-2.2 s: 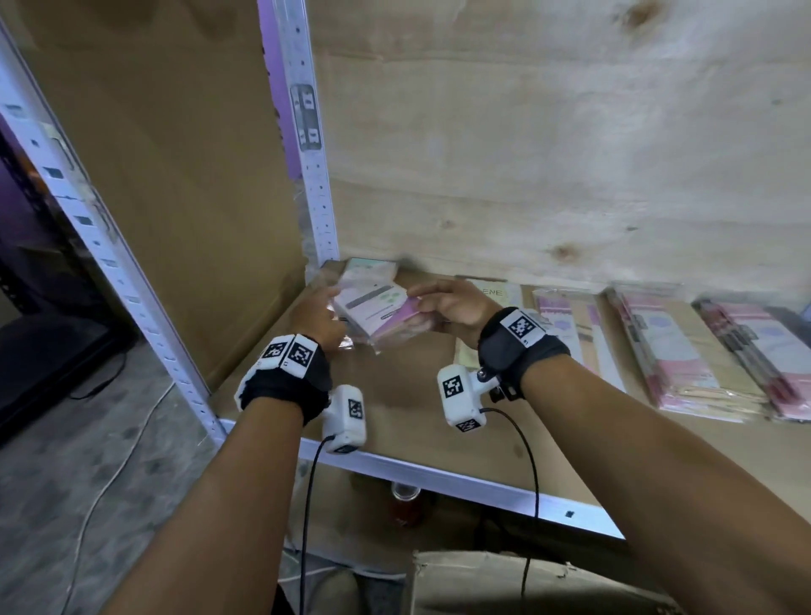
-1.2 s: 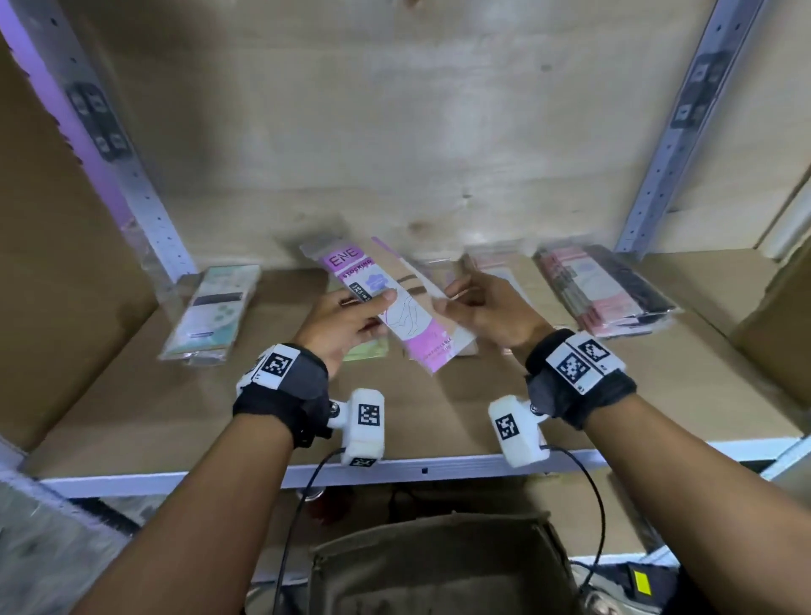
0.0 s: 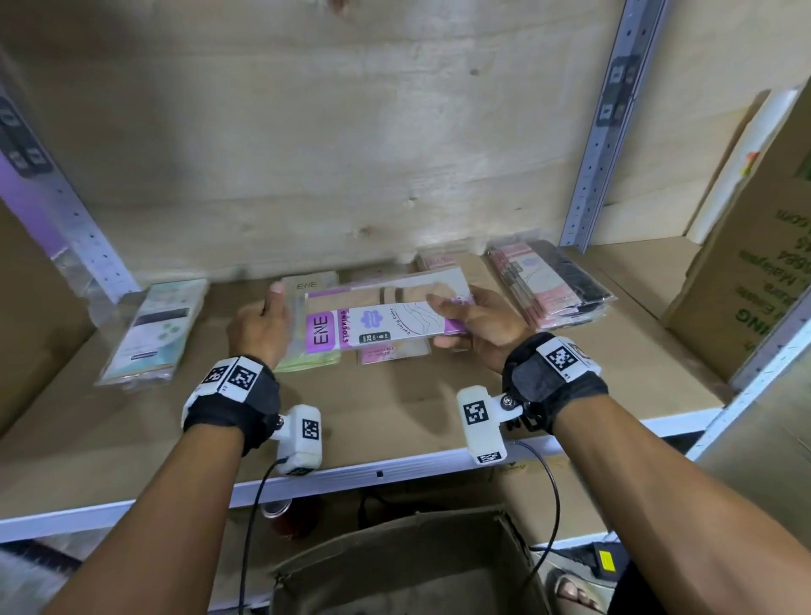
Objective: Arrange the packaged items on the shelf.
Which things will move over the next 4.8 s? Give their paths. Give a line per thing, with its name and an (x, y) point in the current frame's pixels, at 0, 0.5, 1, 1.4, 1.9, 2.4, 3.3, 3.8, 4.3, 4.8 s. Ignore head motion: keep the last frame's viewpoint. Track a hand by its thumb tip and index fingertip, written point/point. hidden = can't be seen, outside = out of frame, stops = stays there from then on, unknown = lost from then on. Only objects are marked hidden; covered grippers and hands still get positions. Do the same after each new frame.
pink and white ENE stocking packet: (380, 314) (360, 304) (364, 305) (359, 301) (360, 287) (353, 295) (386, 310) (386, 310) (385, 309) (378, 293)
left hand: (277, 281)/(288, 329) (252, 276)/(271, 301) (252, 264)/(268, 303) (246, 265)/(267, 292) (325, 279)/(335, 299) (330, 312)/(326, 294) (382, 333)/(352, 327) (358, 340)/(350, 325) (359, 346)/(351, 331) (350, 316)/(338, 313)
right hand: (431, 298)/(430, 303) (416, 292)/(410, 297) (421, 294)/(417, 295) (415, 293)/(412, 295) (383, 308)/(379, 298) (378, 329)/(376, 325) (403, 329)/(428, 300) (418, 335)/(424, 311) (413, 336)/(419, 313) (405, 324)/(409, 308)

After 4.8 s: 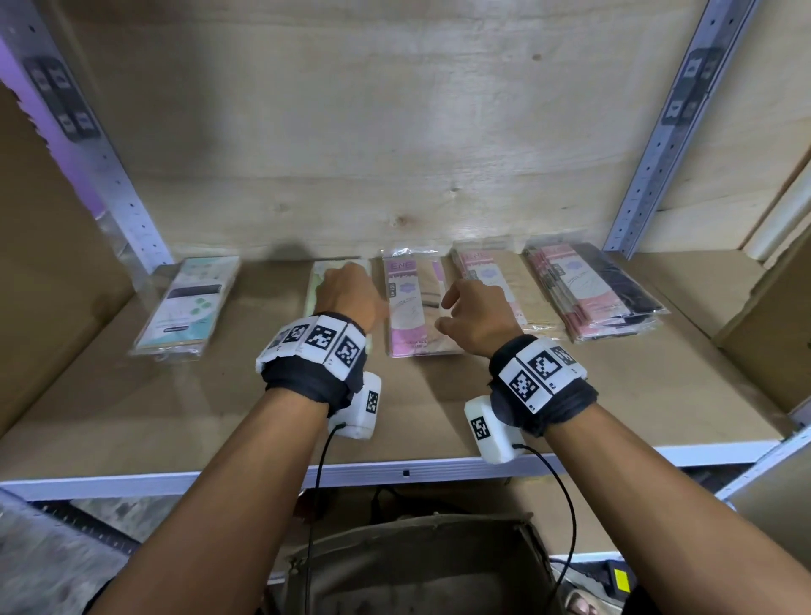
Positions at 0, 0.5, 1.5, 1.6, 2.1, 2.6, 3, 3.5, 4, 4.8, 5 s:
light blue ENE fishnet stocking packet: (189, 304) (189, 304) (231, 266) (251, 255) (390, 311) (404, 357) (407, 355) (400, 348) (410, 308) (419, 280) (421, 291)
left hand: (385, 307)/(373, 303) (161, 298)/(150, 306) (208, 281)/(202, 273) (234, 261)/(226, 268) (362, 284)/(361, 279) (327, 277)/(328, 297) (334, 254)/(318, 298) (332, 255)/(351, 283) (268, 237)/(320, 269) (408, 324)/(401, 314) (410, 327)/(394, 313)
right hand: (441, 320)/(445, 304) (250, 313)/(247, 301) (285, 253)/(273, 256) (324, 216)/(301, 240) (407, 314)/(397, 307) (427, 347)/(417, 335) (438, 348)/(422, 331) (438, 345)/(417, 330) (438, 308)/(425, 297) (440, 311)/(457, 282) (439, 317)/(450, 298)

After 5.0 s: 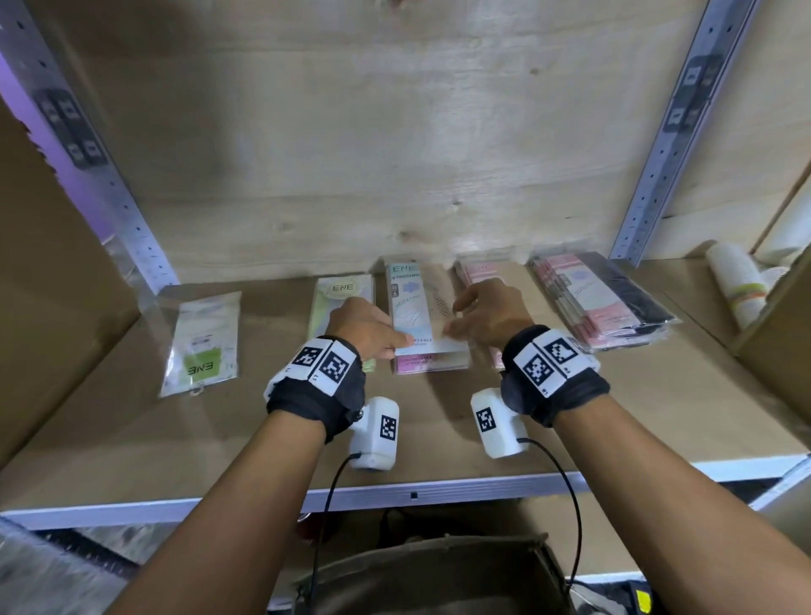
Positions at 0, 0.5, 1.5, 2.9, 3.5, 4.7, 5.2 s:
light blue ENE fishnet stocking packet: (424, 307) (425, 316) (375, 302) stops
green and lilac ENE sock packet: (203, 342) (203, 342) (203, 342) (343, 326) (376, 365) (354, 296) (334, 317)
left hand: (415, 343)/(398, 329) (414, 348)/(400, 345) (189, 328)/(174, 329) (317, 269)/(316, 283) (328, 273)/(332, 281) (334, 319)/(329, 311) (321, 343)/(310, 337)
right hand: (444, 332)/(454, 312) (454, 338)/(460, 323) (254, 334)/(246, 330) (365, 315)/(395, 329) (396, 360)/(382, 354) (377, 316)/(393, 318) (352, 335)/(372, 320)

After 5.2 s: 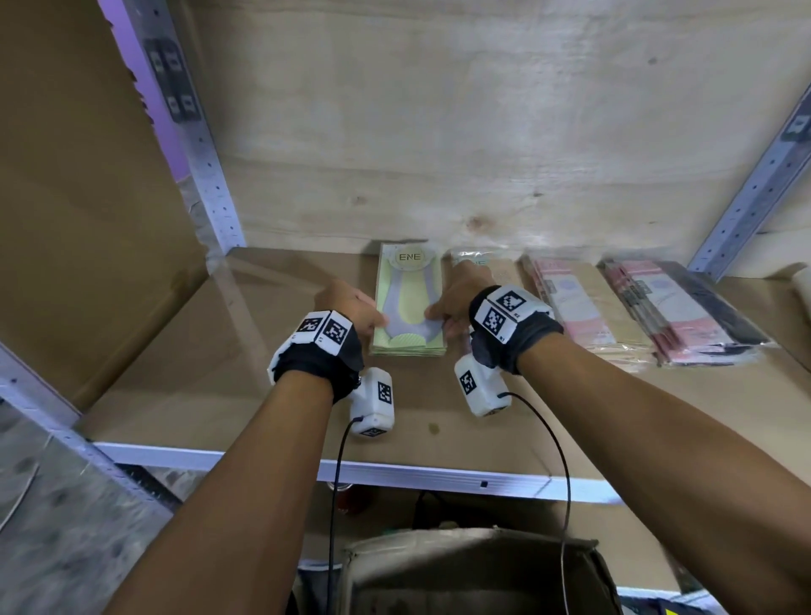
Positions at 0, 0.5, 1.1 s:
left hand: (392, 322)/(380, 314) (392, 325)/(377, 318) (388, 300)/(378, 291)
right hand: (423, 317)/(443, 305) (426, 323)/(443, 299) (440, 301)/(451, 297)

